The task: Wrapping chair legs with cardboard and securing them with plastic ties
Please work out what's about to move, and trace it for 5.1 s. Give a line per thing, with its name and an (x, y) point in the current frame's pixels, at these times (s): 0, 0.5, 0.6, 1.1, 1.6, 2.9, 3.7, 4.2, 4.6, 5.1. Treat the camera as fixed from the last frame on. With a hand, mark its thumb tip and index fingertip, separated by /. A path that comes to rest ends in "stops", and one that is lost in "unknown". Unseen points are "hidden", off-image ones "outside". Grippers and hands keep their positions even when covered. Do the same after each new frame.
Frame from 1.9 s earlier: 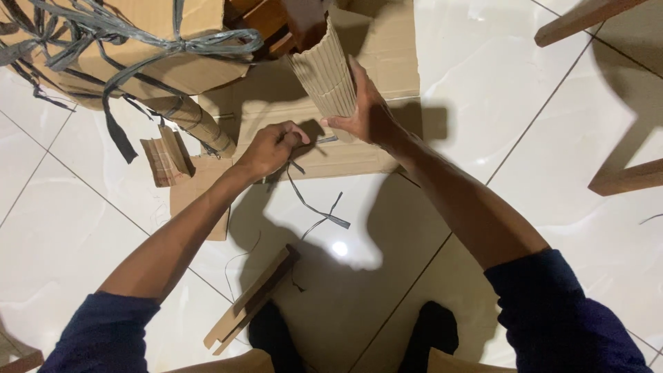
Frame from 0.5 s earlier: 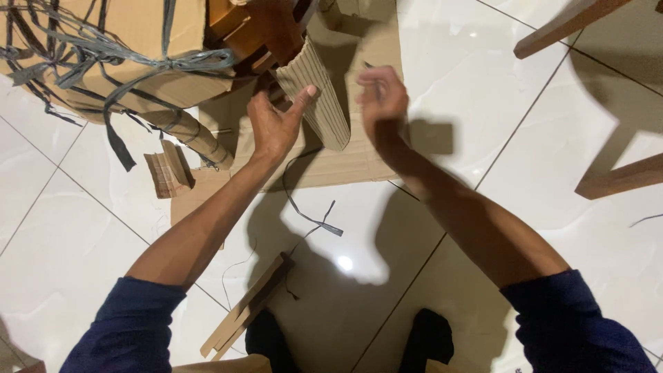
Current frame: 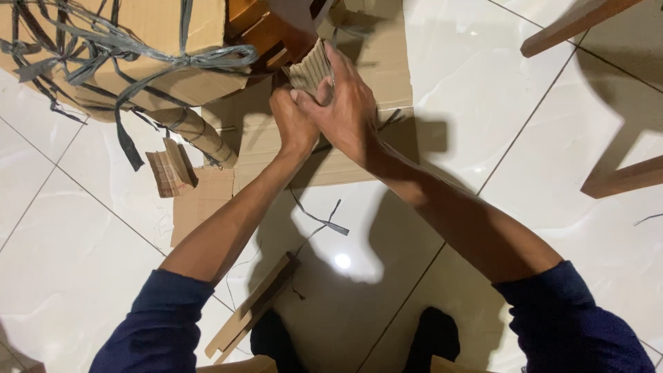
corrugated cardboard sleeve: (311, 70) (316, 72) (319, 67) (335, 49) (331, 36) (305, 82) (316, 86) stops
gray plastic tie: (387, 120) (382, 89) (380, 88) hidden hidden (303, 85) (296, 114) (322, 89) (310, 104) (323, 102)
left hand: (308, 93)/(303, 110) (324, 97)/(298, 94) (333, 113)/(300, 94) (356, 122)/(324, 99) (353, 120)/(317, 103) (292, 92)/(293, 100) (296, 116)/(301, 113) (307, 128)/(314, 122) (314, 124)/(313, 127) (317, 108)/(322, 97)
right hand: (299, 96)/(328, 44) (290, 75)/(305, 49) (292, 73)/(308, 48) (288, 72)/(317, 59) (281, 70)/(313, 59) (292, 84)/(320, 61) (338, 106)/(337, 103) (333, 93)/(333, 83) (320, 103)/(311, 100) (327, 99)/(319, 100)

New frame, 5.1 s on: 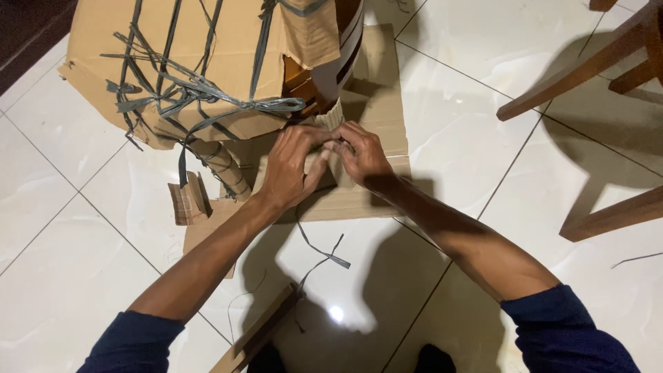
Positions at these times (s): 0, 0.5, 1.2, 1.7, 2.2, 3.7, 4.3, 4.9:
gray plastic tie: (331, 143) (335, 148) (338, 139) (326, 116) (336, 112) (337, 120) stops
left hand: (327, 148)/(331, 139) (324, 139)/(317, 146) (329, 130)/(331, 133) (300, 121)/(302, 118) (308, 123)/(314, 126) (331, 125)/(324, 130) (327, 123)/(325, 127) (333, 124)/(334, 125)
right hand: (335, 141)/(328, 141) (336, 140)/(339, 144) (341, 133)/(339, 138) (358, 122)/(350, 130) (363, 97)/(356, 105) (346, 120)/(351, 126) (349, 109)/(341, 117) (344, 110)/(339, 117)

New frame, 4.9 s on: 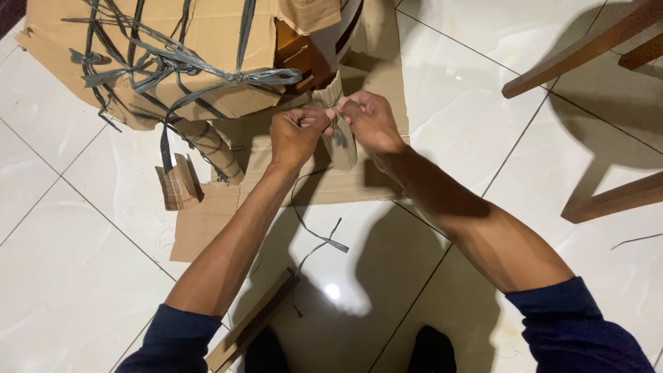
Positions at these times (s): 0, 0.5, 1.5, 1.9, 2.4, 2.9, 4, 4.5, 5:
gray plastic tie with wide ends: (298, 217) (298, 217) (298, 217) (298, 217) (298, 217) (298, 217) (298, 217) (296, 209) (349, 199)
left hand: (331, 115)/(331, 116) (327, 107)/(329, 109) (331, 110)/(328, 109) (332, 113)/(330, 112) (333, 117)/(328, 114) (335, 121)/(324, 119) (313, 118)/(305, 127) (306, 201)/(297, 196) (349, 189)/(345, 173)
right hand: (342, 100)/(337, 108) (333, 125)/(327, 126) (335, 122)/(337, 123) (338, 119)/(338, 118) (336, 115)/(334, 121) (341, 111)/(340, 118) (366, 107)/(362, 107) (423, 159)/(429, 159) (347, 167)/(347, 175)

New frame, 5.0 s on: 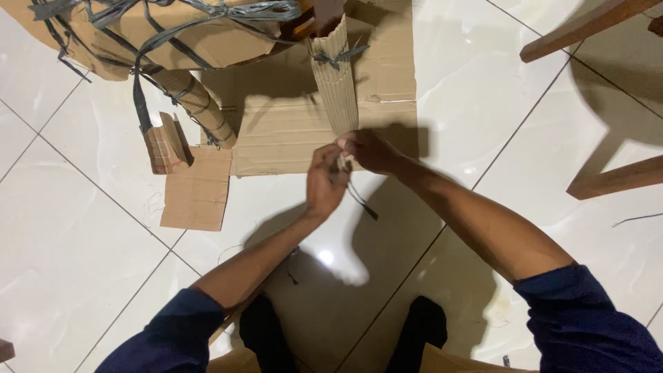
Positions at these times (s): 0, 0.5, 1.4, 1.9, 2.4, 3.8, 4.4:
gray plastic tie with wide ends: (346, 176) (375, 155) (309, 93) (305, 106) (317, 112) (340, 131) (334, 123)
left hand: (346, 166)/(342, 149) (344, 141)/(328, 114) (350, 111)/(334, 99) (316, 99)/(318, 96) (314, 123)/(317, 124) (340, 134)/(341, 137) (327, 115)/(328, 126)
right hand: (344, 143)/(343, 151) (382, 115)/(382, 119) (325, 123)/(333, 100) (330, 118)/(337, 100) (366, 106)/(367, 116) (345, 129)/(339, 129) (341, 121)/(340, 121)

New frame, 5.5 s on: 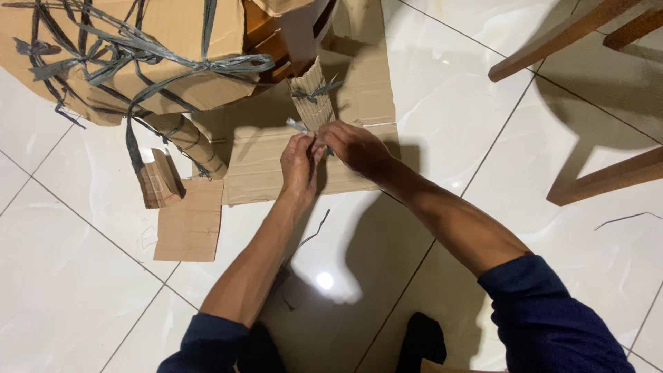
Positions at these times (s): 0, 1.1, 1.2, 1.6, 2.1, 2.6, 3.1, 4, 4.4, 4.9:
gray plastic tie with wide ends: (307, 133) (303, 122) (306, 128) (313, 132) (324, 123) (333, 124) (336, 116) (328, 122) (326, 127) (329, 136)
left hand: (312, 136)/(310, 138) (295, 120)/(294, 122) (299, 126)/(297, 126) (297, 134)/(294, 135) (287, 137)/(286, 144) (312, 130)/(315, 130) (328, 127)/(328, 135) (318, 127)/(322, 124) (326, 131)/(320, 124) (324, 130)/(321, 125)
right hand: (326, 141)/(328, 142) (319, 134)/(323, 136) (321, 136)/(327, 138) (326, 133)/(330, 137) (353, 105)/(349, 118) (355, 94)/(349, 101) (358, 102)/(354, 108) (336, 135)/(334, 134) (328, 142)/(326, 141) (327, 130)/(330, 128)

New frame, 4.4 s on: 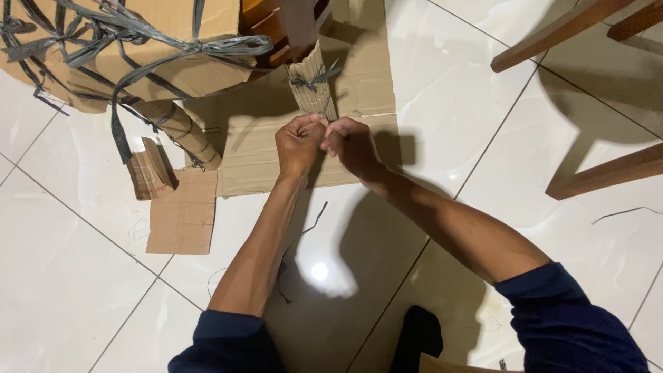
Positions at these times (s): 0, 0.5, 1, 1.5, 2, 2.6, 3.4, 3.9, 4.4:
thin dark plastic tie: (310, 229) (310, 229) (310, 229) (310, 229) (310, 229) (310, 229) (310, 229) (310, 229) (330, 228)
left hand: (325, 124)/(320, 117) (324, 123)/(321, 118) (324, 126)/(322, 122) (324, 129)/(319, 122) (323, 127)/(316, 122) (324, 129)/(320, 122) (317, 129)/(316, 123) (301, 123)/(302, 121) (333, 227)/(324, 221)
right hand: (327, 136)/(326, 135) (327, 123)/(330, 121) (330, 123)/(330, 128) (326, 121)/(324, 122) (326, 121)/(325, 120) (325, 121)/(322, 121) (324, 123)/(321, 117) (347, 109)/(351, 103) (420, 161)/(424, 156)

